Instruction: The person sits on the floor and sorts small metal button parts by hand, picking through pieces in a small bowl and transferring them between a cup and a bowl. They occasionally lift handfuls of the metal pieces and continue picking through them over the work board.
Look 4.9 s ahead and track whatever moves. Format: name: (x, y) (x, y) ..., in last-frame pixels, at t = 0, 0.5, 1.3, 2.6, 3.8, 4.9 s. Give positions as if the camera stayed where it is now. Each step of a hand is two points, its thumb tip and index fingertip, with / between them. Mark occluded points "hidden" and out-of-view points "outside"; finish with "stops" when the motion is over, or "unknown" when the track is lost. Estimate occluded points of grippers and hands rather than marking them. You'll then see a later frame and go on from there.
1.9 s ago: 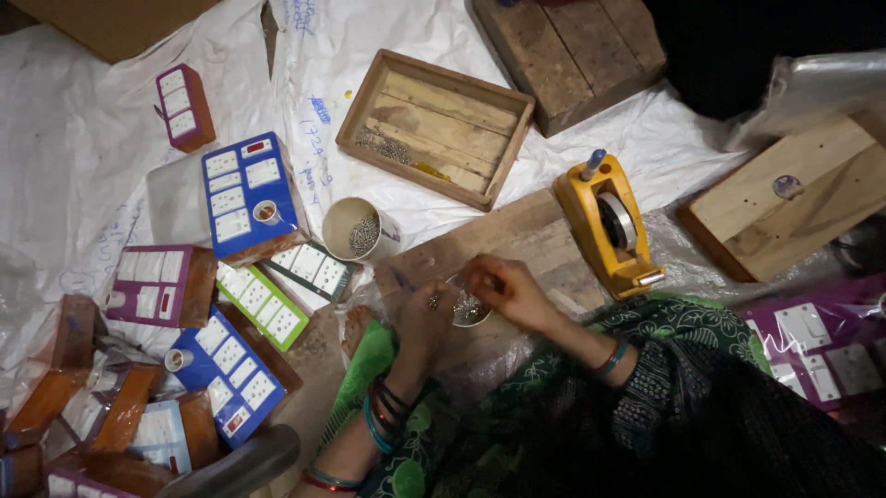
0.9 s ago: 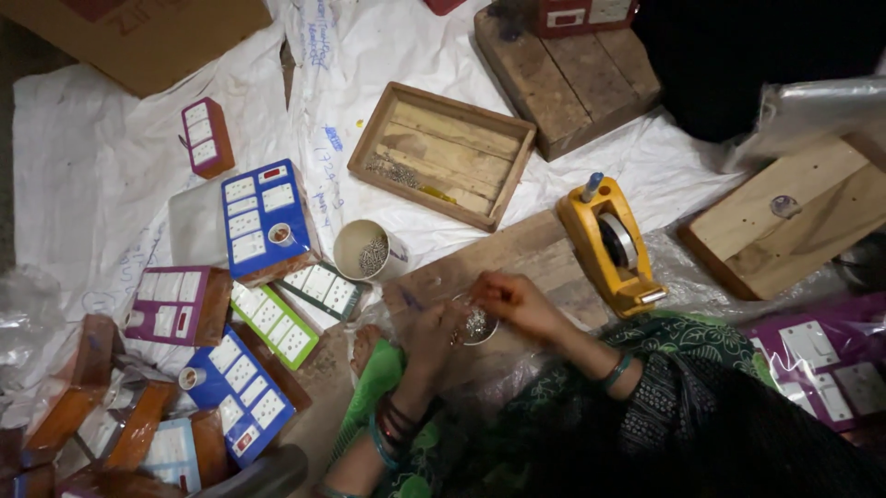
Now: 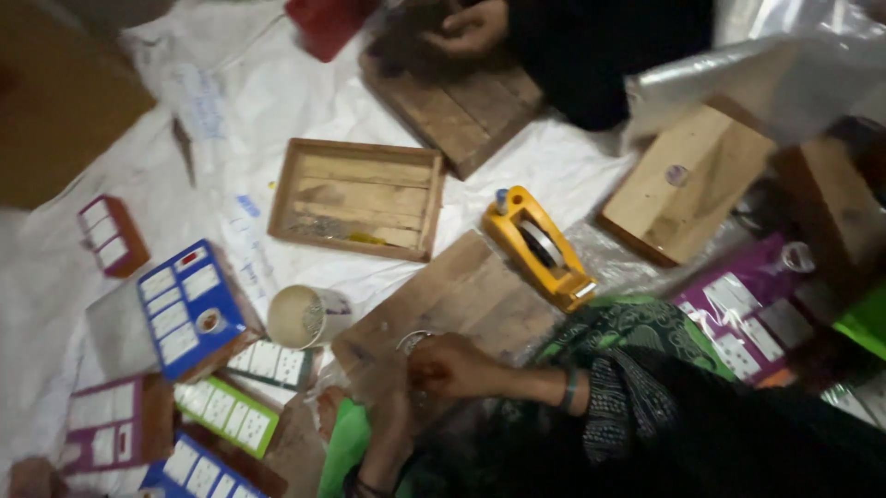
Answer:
bunch of small metal pieces: (416, 342) (417, 345) (400, 342) hidden (402, 348) (385, 355)
left hand: (397, 358)/(402, 353) (417, 343)/(430, 350) (408, 344)/(413, 351) (387, 361)/(391, 353) (399, 359)/(411, 366) (387, 358)/(395, 367)
right hand: (421, 385)/(416, 375) (426, 346)/(416, 335) (429, 347)/(411, 332) (413, 396)/(408, 381) (407, 358)/(400, 344) (410, 351)/(405, 343)

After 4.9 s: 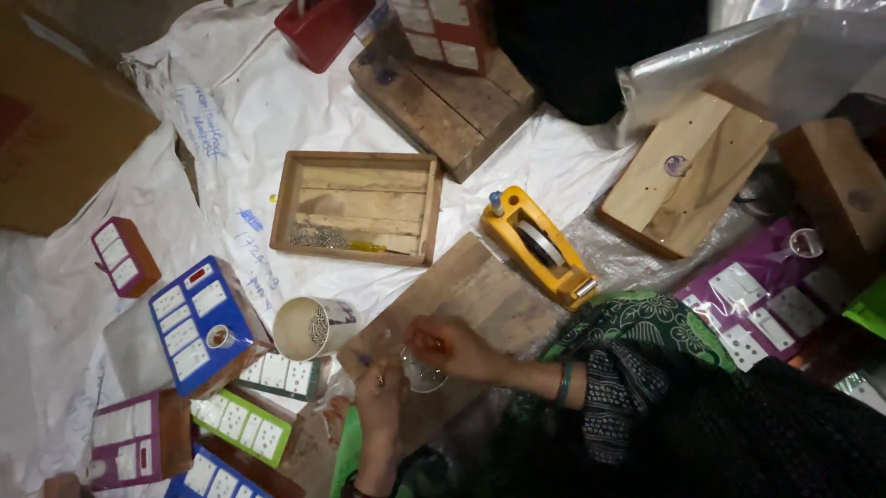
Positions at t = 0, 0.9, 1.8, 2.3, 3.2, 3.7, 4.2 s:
bunch of small metal pieces: (393, 360) (393, 361) (406, 353) (416, 364) stops
left hand: (396, 362)/(404, 370) (396, 361)/(405, 370) (412, 355)/(420, 371) (415, 367)/(424, 369) (412, 363)/(424, 372) (409, 360)/(423, 371) (409, 362)/(421, 359)
right hand: (417, 355)/(412, 347) (419, 357)/(412, 344) (421, 359)/(415, 350) (422, 360)/(420, 356) (422, 362)/(418, 357) (422, 363)/(415, 353) (422, 370)/(420, 364)

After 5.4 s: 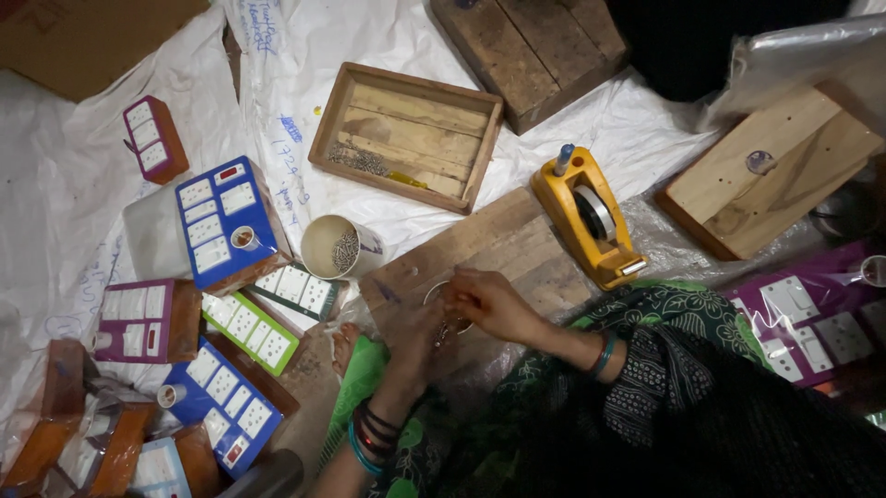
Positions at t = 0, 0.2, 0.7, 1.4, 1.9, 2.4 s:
left hand: (439, 302)/(454, 308) (443, 304)/(456, 315) (436, 307)/(446, 319) (513, 372)/(512, 409) (532, 369)/(525, 404) (537, 364)/(530, 398)
right hand: (448, 307)/(450, 303) (451, 307)/(452, 302) (463, 293)/(455, 287) (591, 250)/(593, 254) unknown

